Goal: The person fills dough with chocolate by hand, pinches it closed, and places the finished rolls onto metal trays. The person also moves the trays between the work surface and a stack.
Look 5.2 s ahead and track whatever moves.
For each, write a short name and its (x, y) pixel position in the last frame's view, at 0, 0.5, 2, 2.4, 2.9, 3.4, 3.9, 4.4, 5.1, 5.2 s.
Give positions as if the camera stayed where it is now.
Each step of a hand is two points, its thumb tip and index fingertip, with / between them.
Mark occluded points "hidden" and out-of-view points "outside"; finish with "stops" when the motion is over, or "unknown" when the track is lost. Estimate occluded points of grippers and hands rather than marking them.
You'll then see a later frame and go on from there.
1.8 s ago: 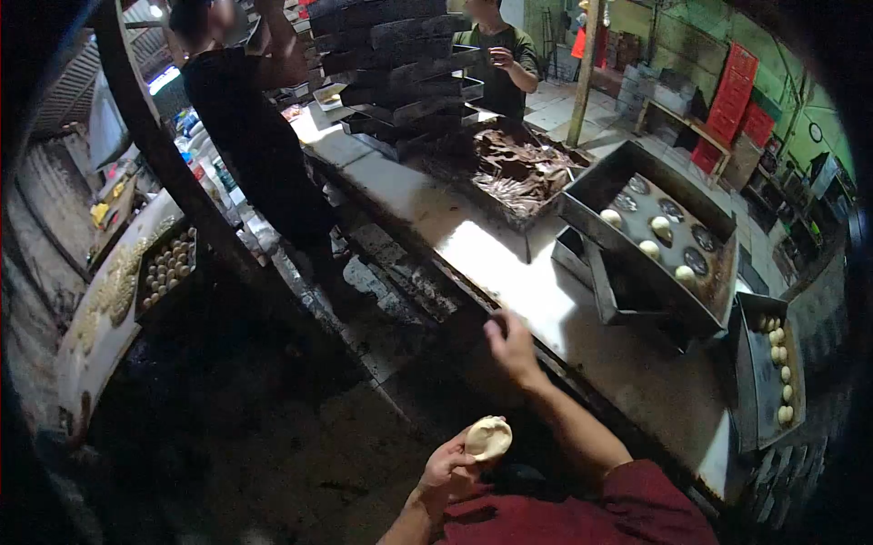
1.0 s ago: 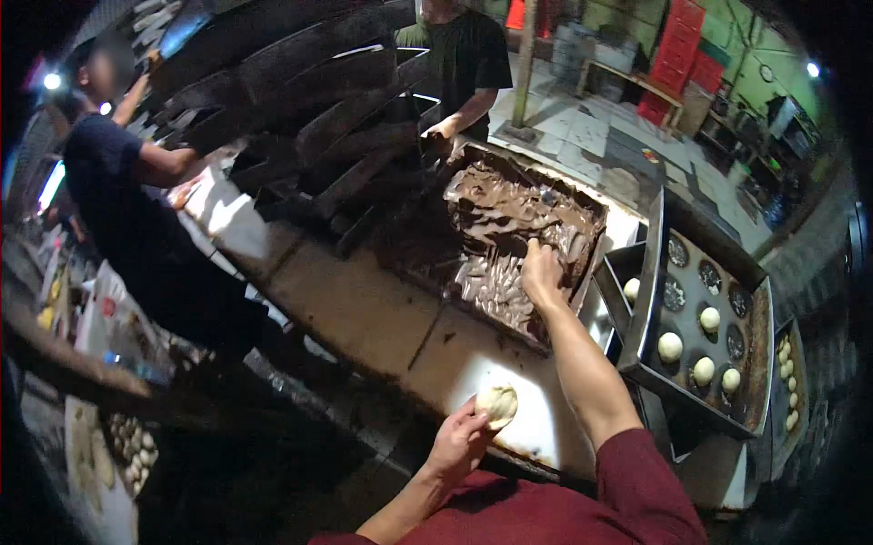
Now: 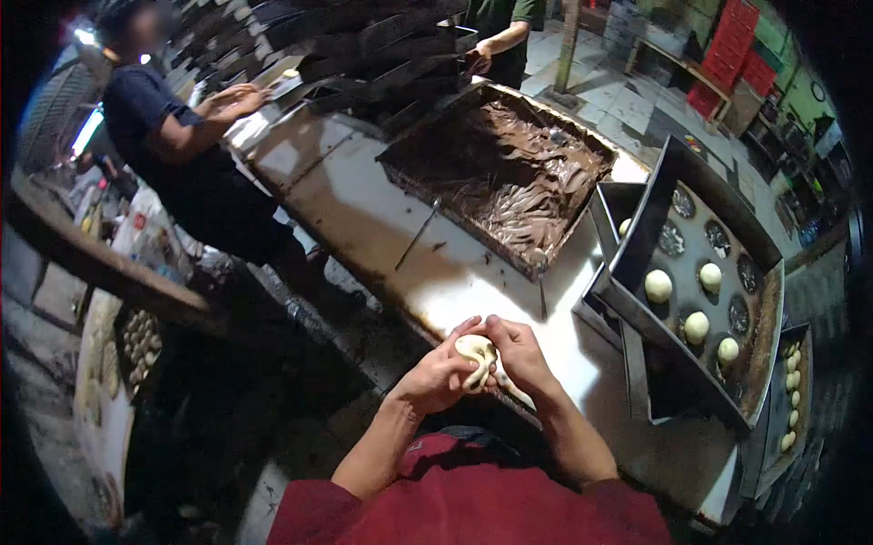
pale dough ball: (476, 357) (501, 481) (750, 449) (744, 302) stops
pale dough ball: (788, 441) (788, 441) (788, 441) (788, 441) (781, 438) outside (467, 503) (464, 315) (422, 213) (416, 253)
metal spoon: (542, 292) (542, 292) (542, 292) (542, 292) (542, 292) (542, 292) hidden hidden (537, 274) (553, 287)
left hand: (474, 359)/(481, 316) (515, 502)/(519, 477) (634, 453)/(639, 435) (650, 468)/(659, 444) (672, 511)/(670, 493) outside/(552, 543) (471, 502)/(472, 475) (458, 326)/(473, 300) (395, 227)/(433, 205) (403, 269)/(410, 230)
right hand: (479, 327)/(468, 329) (534, 502)/(522, 488) (756, 448)/(759, 431) (750, 319)/(757, 306) (781, 435)/(780, 434) outside (527, 302)/(555, 288) (520, 182)/(524, 181) (532, 284)/(533, 270) (549, 303)/(551, 287)

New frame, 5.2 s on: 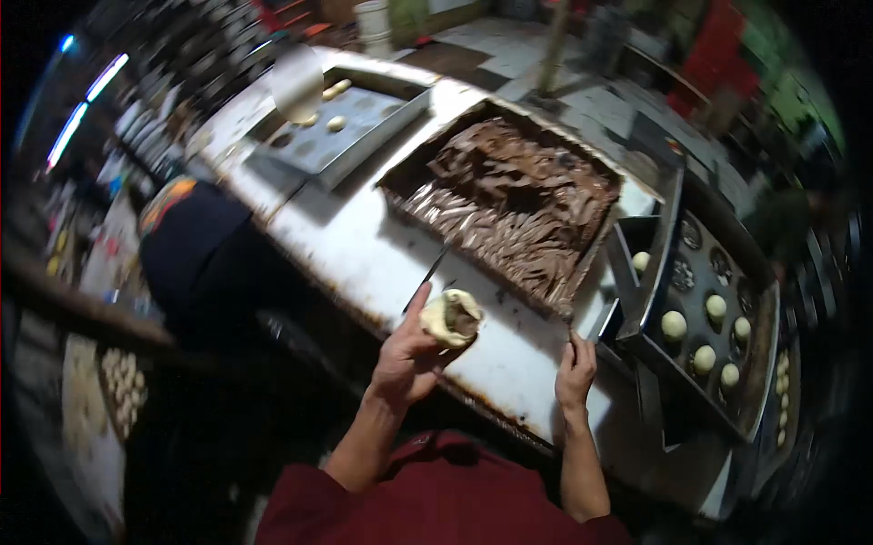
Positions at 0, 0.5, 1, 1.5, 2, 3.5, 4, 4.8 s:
pale dough ball: (452, 319) (464, 502) outside hidden hidden (686, 264) stops
pale dough ball: (783, 420) (783, 420) (783, 420) (783, 420) (783, 420) (783, 420) (765, 459) (515, 498)
metal spoon: (569, 324) (562, 347) (562, 347) (562, 347) (562, 347) hidden hidden hidden
left hand: (437, 336)/(434, 283) (461, 501)/(453, 469) outside/(594, 541) (700, 500)/(714, 486) (678, 501)/(685, 491) (698, 518)/(696, 507) (730, 506)/(732, 491) (522, 508)/(517, 489)
right hand: (567, 344)/(569, 328) (473, 522)/(464, 519) outside (693, 460)/(697, 452) (686, 454)/(693, 445) (792, 396)/(792, 392) (767, 468)/(772, 461) (553, 345)/(571, 338)

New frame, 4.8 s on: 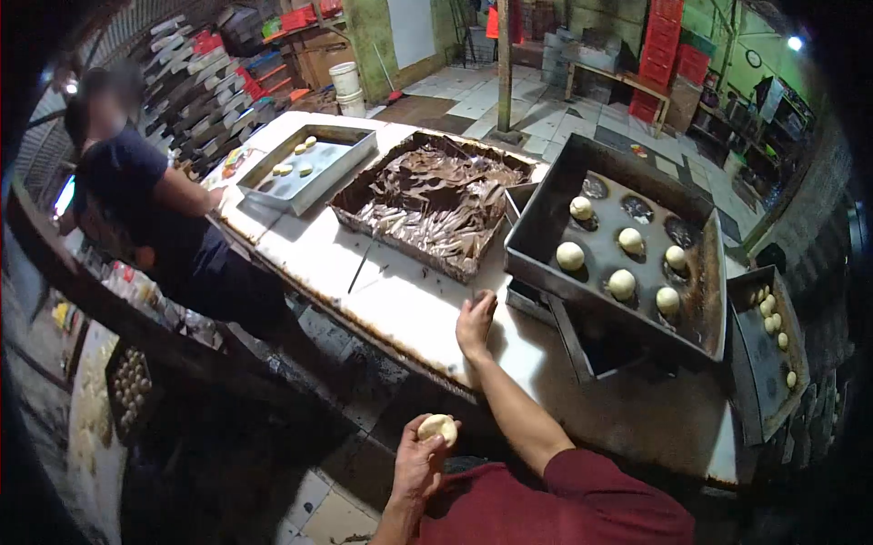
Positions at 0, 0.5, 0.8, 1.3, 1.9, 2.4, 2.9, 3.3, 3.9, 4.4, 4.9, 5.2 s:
pale dough ball: (581, 207) (581, 207) (581, 207) (581, 207) (581, 207) (581, 207) (581, 207) (581, 207) (577, 211) (590, 186) (676, 425) (642, 507)
pale dough ball: (436, 431) (411, 300) (384, 260) (387, 276) (421, 394) (582, 466) (655, 439) (699, 416) (745, 384) (638, 202) stops
metal spoon: hidden hidden (437, 217) (467, 278) (463, 300) stops
left hand: (436, 432)/(432, 414) (392, 298)/(409, 287) (365, 247)/(381, 244) (366, 274)/(374, 246) (414, 402)/(421, 380) (579, 476)/(594, 456) (702, 420)/(713, 401) (641, 289)/(651, 277) (568, 209)/(586, 199) (594, 185)/(598, 173) (685, 438)/(695, 402) (665, 522)/(672, 501)
right hand: (464, 297)/(481, 289) (455, 205)/(459, 205) (437, 213)/(435, 213) (471, 296)/(467, 276) (426, 399)/(421, 384) (596, 468)/(601, 459) (719, 400)/(718, 393) (713, 400)/(715, 397) (744, 375)/(752, 356) (635, 194)/(644, 174) (667, 448)/(682, 434) (657, 503)/(669, 494)

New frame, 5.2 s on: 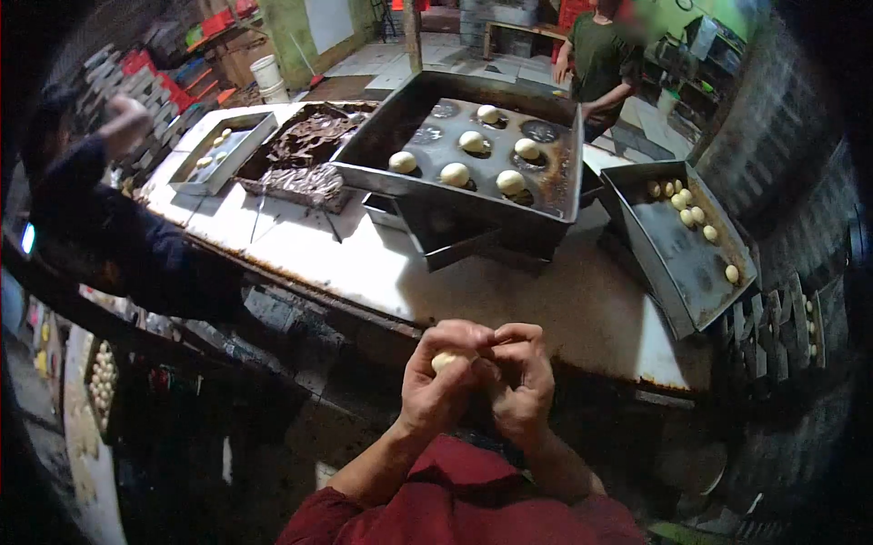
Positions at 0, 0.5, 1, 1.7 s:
pale dough ball: (449, 362) (294, 354) (538, 315) hidden
left hand: (467, 376)/(468, 347) (277, 347)/(287, 321) (546, 333)/(561, 322) (487, 317)/(483, 303)
right hand: (477, 364)/(487, 350) (304, 377)/(305, 356) (552, 336)/(558, 318) (583, 287)/(590, 285)

